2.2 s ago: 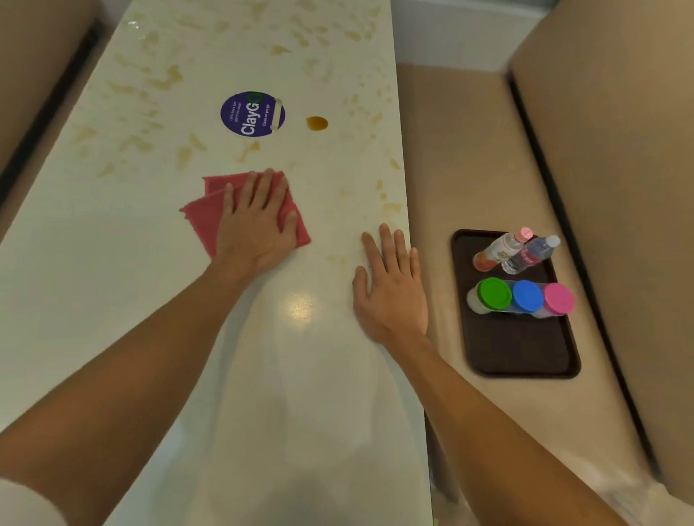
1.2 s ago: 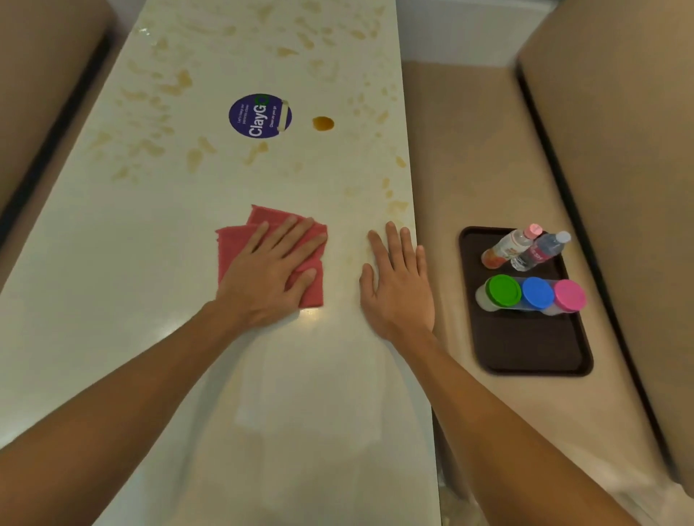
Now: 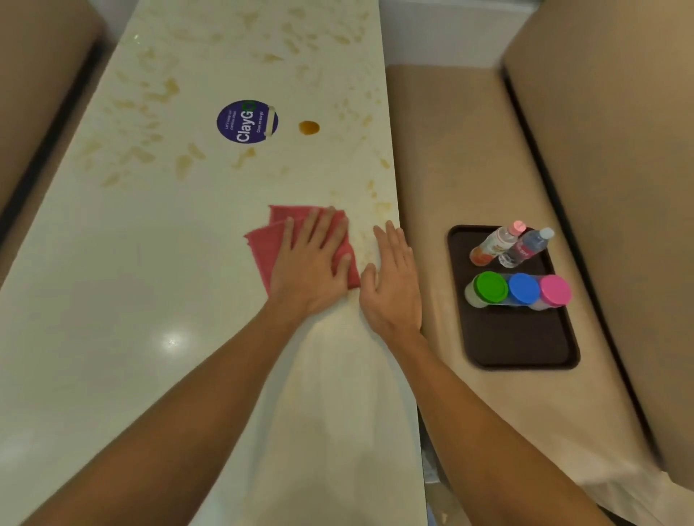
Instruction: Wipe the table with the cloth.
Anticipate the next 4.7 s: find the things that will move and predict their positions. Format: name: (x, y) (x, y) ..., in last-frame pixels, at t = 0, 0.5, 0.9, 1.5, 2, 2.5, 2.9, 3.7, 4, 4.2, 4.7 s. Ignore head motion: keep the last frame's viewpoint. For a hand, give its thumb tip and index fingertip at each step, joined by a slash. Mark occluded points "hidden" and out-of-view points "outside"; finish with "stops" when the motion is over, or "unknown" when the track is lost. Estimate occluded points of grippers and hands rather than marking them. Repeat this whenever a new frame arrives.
red cleaning cloth: (304, 252) (293, 343) (300, 341) (303, 323) (313, 335) (368, 338) (369, 314) (364, 298) (370, 296) (358, 308) (373, 292)
left hand: (345, 255)/(339, 218) (257, 341)/(254, 300) (270, 333)/(259, 316) (284, 288)/(268, 270) (216, 281)/(225, 265) (263, 259)/(255, 230) (268, 255)/(259, 224) (268, 254)/(259, 223) (271, 250)/(262, 225) (276, 246)/(268, 219) (274, 243)/(270, 213)
right hand: (373, 267)/(381, 228) (336, 308)/(340, 270) (287, 322)/(299, 285) (345, 291)/(344, 257) (284, 314)/(327, 277) (345, 323)/(387, 289) (342, 297)/(377, 268) (337, 286)/(365, 253) (355, 277)/(386, 250) (326, 309)/(335, 267) (351, 286)/(368, 249)

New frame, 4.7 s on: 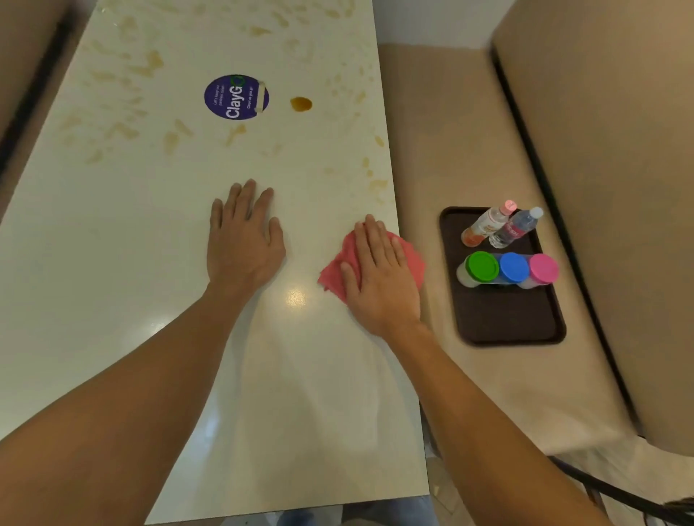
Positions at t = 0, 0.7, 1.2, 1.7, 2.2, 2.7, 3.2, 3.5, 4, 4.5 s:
red cleaning cloth: (371, 269) (360, 258) (368, 248) (362, 223) (359, 211) (353, 218) (360, 224) (352, 192) (336, 208) (360, 209)
left hand: (270, 221)/(264, 191) (274, 214)/(265, 187) (278, 207)/(267, 174) (278, 207)/(266, 173) (275, 204)/(266, 171) (270, 205)/(267, 173) (268, 205)/(264, 174) (264, 206)/(261, 176) (261, 206)/(260, 177) (270, 191)/(263, 169)
right hand: (349, 263)/(365, 226) (329, 256)/(344, 215) (347, 246)/(374, 208) (349, 215)/(384, 188) (338, 195)/(366, 168) (323, 214)/(336, 179) (335, 224)/(340, 186) (322, 185)/(337, 154) (311, 212)/(309, 173) (335, 205)/(349, 170)

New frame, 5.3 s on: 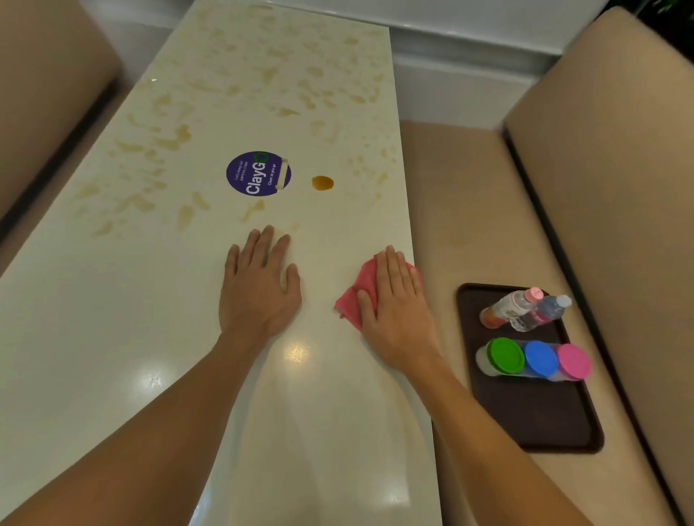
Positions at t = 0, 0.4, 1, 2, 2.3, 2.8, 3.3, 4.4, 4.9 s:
red cleaning cloth: (380, 295) (375, 208) (379, 230) (354, 220) (366, 292) (313, 263) (273, 327) (313, 265) (297, 239)
left hand: (288, 266)/(280, 234) (289, 266)/(280, 234) (280, 266)/(273, 235) (276, 267)/(271, 237) (238, 275)/(237, 251) (162, 267)/(157, 239) (161, 267)/(156, 238) (162, 262)/(158, 231) (164, 259)/(160, 228)
right hand: (366, 290)/(387, 255) (365, 203)/(385, 181) (360, 218)/(386, 195) (323, 214)/(335, 185) (339, 294)/(345, 250) (278, 261)/(285, 224) (232, 331)/(244, 282) (281, 256)/(303, 223) (266, 223)/(291, 195)

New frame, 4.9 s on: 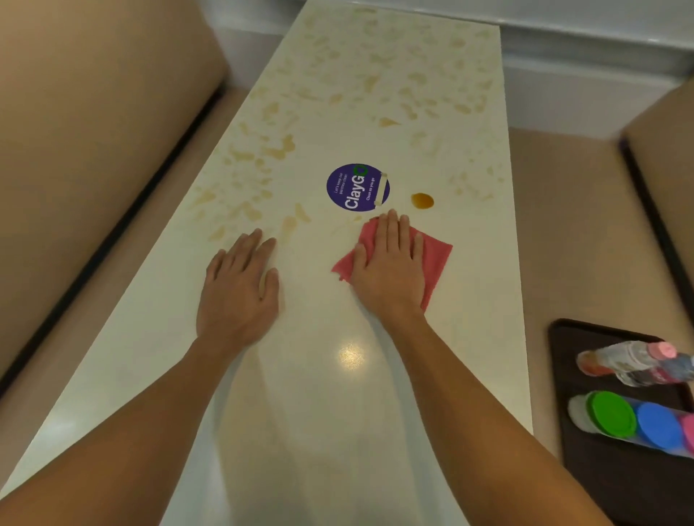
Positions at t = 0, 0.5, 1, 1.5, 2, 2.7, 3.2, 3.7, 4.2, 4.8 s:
red cleaning cloth: (394, 261) (361, 255) (359, 310) (329, 280) (307, 278) (267, 285) (297, 278) (314, 249) (302, 229) (257, 234)
left hand: (268, 270)/(267, 239) (267, 271)/(266, 239) (203, 260)/(206, 237) (195, 250)/(197, 223) (195, 250)/(197, 222) (198, 248)/(198, 221) (196, 248)/(199, 222) (196, 247)/(198, 221) (195, 248)/(197, 221) (186, 250)/(197, 226)
right hand: (366, 242)/(391, 214) (333, 237)/(357, 209) (330, 287)/(361, 256) (300, 265)/(322, 233) (275, 257)/(307, 228) (233, 280)/(248, 240) (264, 274)/(277, 234) (281, 238)/(303, 207) (271, 214)/(296, 187) (221, 227)/(238, 195)

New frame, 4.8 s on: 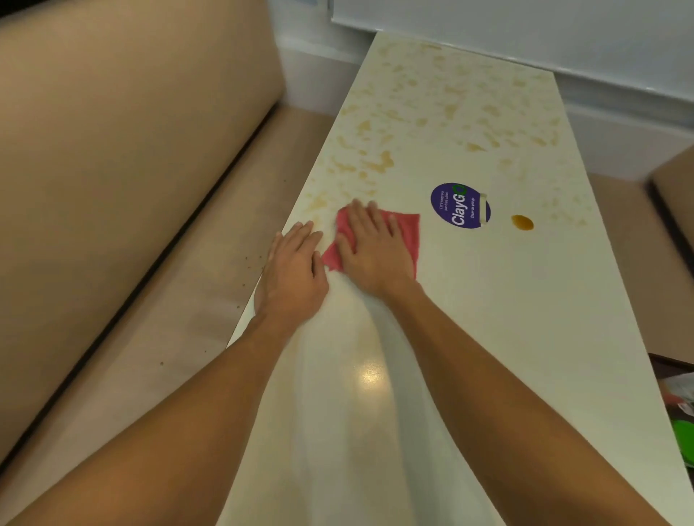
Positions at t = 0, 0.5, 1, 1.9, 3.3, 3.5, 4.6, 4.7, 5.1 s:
red cleaning cloth: (374, 243) (389, 303) (337, 309) (305, 244) (327, 204) (325, 214) (335, 193) (327, 220) (345, 182)
left hand: (310, 254)/(316, 231) (350, 278)/(365, 257) (380, 293)/(333, 261) (346, 235)/(317, 204) (353, 205)/(332, 173) (351, 216)/(333, 183) (362, 195)/(348, 166) (359, 229)/(346, 194) (379, 185)/(365, 158)
right hand: (344, 233)/(355, 203) (423, 284)/(430, 253) (440, 259)/(456, 237) (432, 259)/(453, 233) stops

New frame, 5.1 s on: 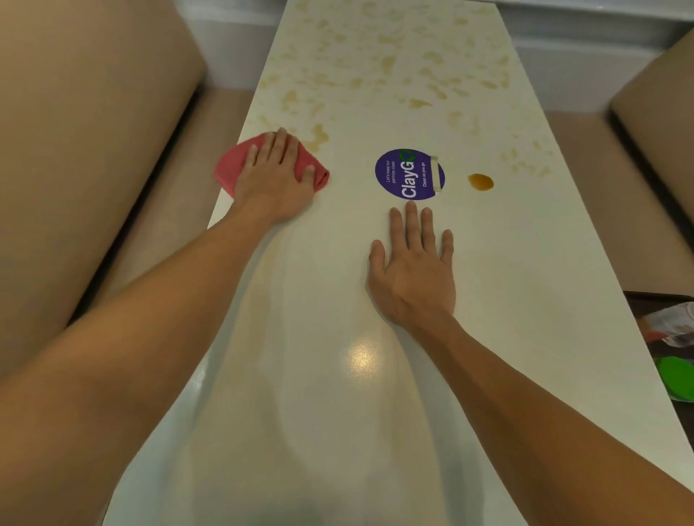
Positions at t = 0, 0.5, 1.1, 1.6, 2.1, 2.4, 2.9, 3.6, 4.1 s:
red cleaning cloth: (271, 169) (290, 176) (280, 205) (279, 192) (269, 177) (319, 181) (343, 275) (563, 298) (531, 253)
left hand: (311, 166)/(291, 136) (332, 176)/(317, 144) (318, 211)/(314, 172) (317, 199)/(309, 161) (307, 182)/(297, 148) (360, 184)/(351, 153) (390, 278)/(372, 231) (543, 279)/(537, 245) (423, 232)/(409, 211)
right hand: (381, 242)/(402, 208) (382, 243)/(402, 208) (382, 242)/(402, 208) (382, 242)/(403, 207) (381, 243)/(402, 207) (382, 243)/(403, 208) (470, 272)/(464, 240) (601, 283)/(579, 253) (506, 244)/(526, 211)

